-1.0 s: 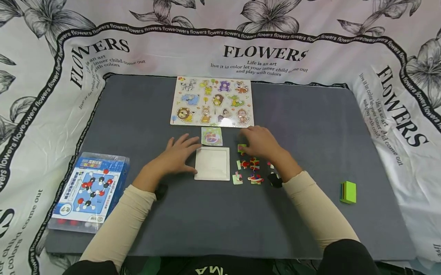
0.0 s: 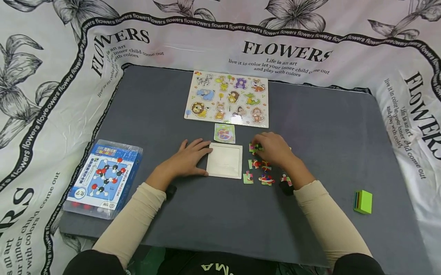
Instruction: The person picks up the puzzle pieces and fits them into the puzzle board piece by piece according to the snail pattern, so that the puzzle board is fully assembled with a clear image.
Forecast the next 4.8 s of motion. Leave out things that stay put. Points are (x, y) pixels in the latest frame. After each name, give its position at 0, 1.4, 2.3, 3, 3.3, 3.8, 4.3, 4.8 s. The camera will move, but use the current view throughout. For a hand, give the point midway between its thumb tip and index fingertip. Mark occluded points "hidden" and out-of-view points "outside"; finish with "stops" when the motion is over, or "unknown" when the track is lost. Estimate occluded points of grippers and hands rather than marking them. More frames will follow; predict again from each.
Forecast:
green corner puzzle piece with pink flower: (254, 148) (217, 153) stops
green edge puzzle piece: (267, 149) (267, 149) (268, 149) (233, 150) (227, 151) stops
right hand: (255, 150) (223, 153) (271, 152) (238, 152) (230, 153) (228, 154) (249, 147) (284, 151)

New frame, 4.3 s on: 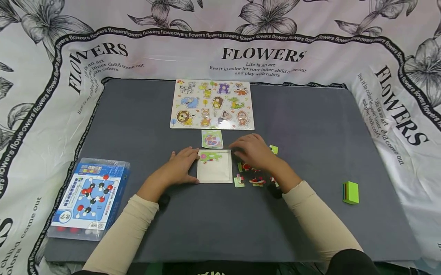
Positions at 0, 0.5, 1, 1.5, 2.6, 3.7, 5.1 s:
green corner puzzle piece: (274, 150) (273, 150) (274, 151) (262, 150) (224, 157) stops
green and red edge puzzle piece: (243, 167) (243, 167) (243, 167) (243, 167) hidden (244, 166) (205, 165)
right hand: (236, 151) (271, 151) (276, 152) (265, 151) (227, 159) (247, 165) (210, 166)

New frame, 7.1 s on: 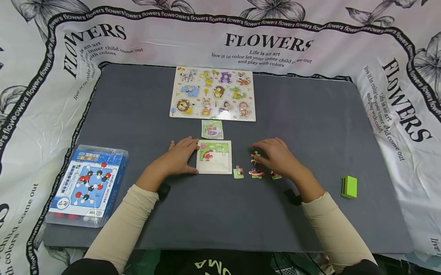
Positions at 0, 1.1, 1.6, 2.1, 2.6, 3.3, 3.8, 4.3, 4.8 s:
red patterned four-tab puzzle piece: (255, 158) (252, 157) (221, 159) (214, 157) stops
green edge puzzle piece with red tips: (275, 158) (275, 158) (275, 158) (275, 158) (275, 158) (275, 158) (276, 159) (270, 156) (231, 156)
right hand: (256, 153) (255, 157) (227, 159) (219, 158) (219, 158) (270, 155) (278, 159) (273, 158) (236, 158)

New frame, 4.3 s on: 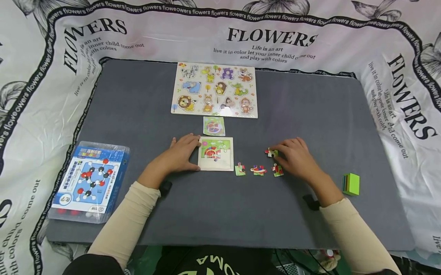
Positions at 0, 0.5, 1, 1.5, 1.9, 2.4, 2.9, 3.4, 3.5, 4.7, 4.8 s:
green edge puzzle piece with red tips: (272, 153) (233, 153) (226, 153) stops
light green corner puzzle piece with pink patch: (240, 170) (240, 170) (240, 170) (240, 170) (240, 170) (240, 170) (222, 165) (207, 163) stops
right hand: (275, 155) (238, 155) (229, 156) (231, 158) (239, 167) (243, 171) (226, 165) (214, 163) (213, 163) (232, 161) (240, 161)

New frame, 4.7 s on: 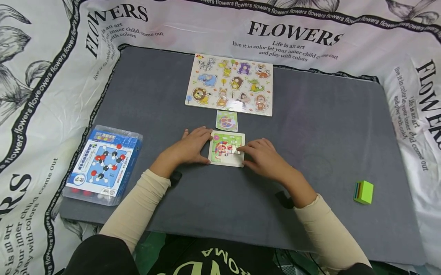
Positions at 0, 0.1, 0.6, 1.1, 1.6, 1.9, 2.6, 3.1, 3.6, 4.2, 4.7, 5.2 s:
red and blue striped puzzle piece: hidden hidden (268, 169) (265, 167) (236, 161) (227, 157) stops
green and red corner puzzle piece: (288, 170) (288, 170) (288, 170) (288, 170) (288, 170) (288, 170) (288, 170) (288, 170) (289, 170) (289, 171) (287, 171) (261, 164)
right hand: (243, 157) (251, 159) (268, 168) (266, 167) (239, 163) (230, 160) (228, 160) (239, 161) (279, 165) (286, 170) (286, 172) (260, 165)

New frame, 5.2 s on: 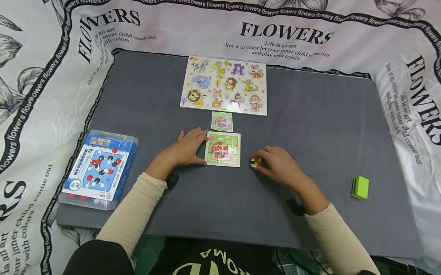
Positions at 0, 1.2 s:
green and red corner puzzle piece: (256, 163) (234, 158)
right hand: (257, 164) (235, 160)

